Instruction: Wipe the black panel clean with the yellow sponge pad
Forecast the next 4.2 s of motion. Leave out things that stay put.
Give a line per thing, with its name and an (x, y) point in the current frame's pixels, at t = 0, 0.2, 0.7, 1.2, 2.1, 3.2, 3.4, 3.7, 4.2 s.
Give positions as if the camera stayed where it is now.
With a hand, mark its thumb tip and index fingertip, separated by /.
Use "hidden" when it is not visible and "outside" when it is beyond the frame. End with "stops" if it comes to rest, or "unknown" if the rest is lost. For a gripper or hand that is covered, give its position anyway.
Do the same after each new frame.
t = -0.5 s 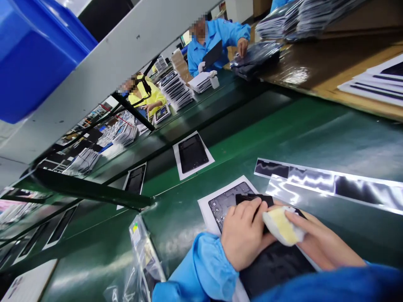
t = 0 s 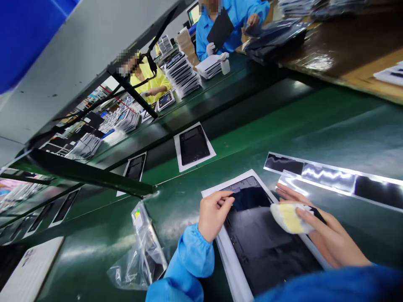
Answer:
yellow and white sponge pad: (292, 217) (285, 220) (263, 187) (255, 188) stops
small black film piece: (249, 198) (239, 194) (239, 192) (238, 192) stops
left hand: (232, 199)/(233, 192) (224, 197)/(224, 188) (224, 195)/(226, 188) (225, 195)/(227, 188) (225, 195)/(227, 189) (228, 196)/(227, 189) stops
right hand: (298, 209)/(282, 198) (293, 209)/(279, 198) (262, 185)/(258, 178) (253, 188)/(249, 180) stops

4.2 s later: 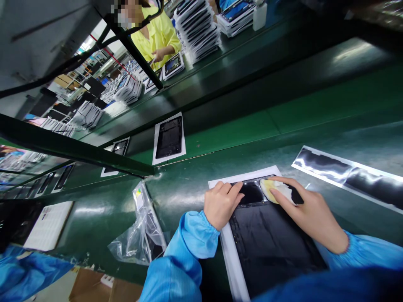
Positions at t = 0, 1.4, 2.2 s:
yellow and white sponge pad: (277, 190) (280, 186) (310, 196)
left hand: (242, 194)/(240, 185) (239, 213)/(246, 204) (243, 202)/(244, 192)
right hand: (276, 193)/(271, 181) (272, 190)/(265, 178) (307, 197)/(297, 182)

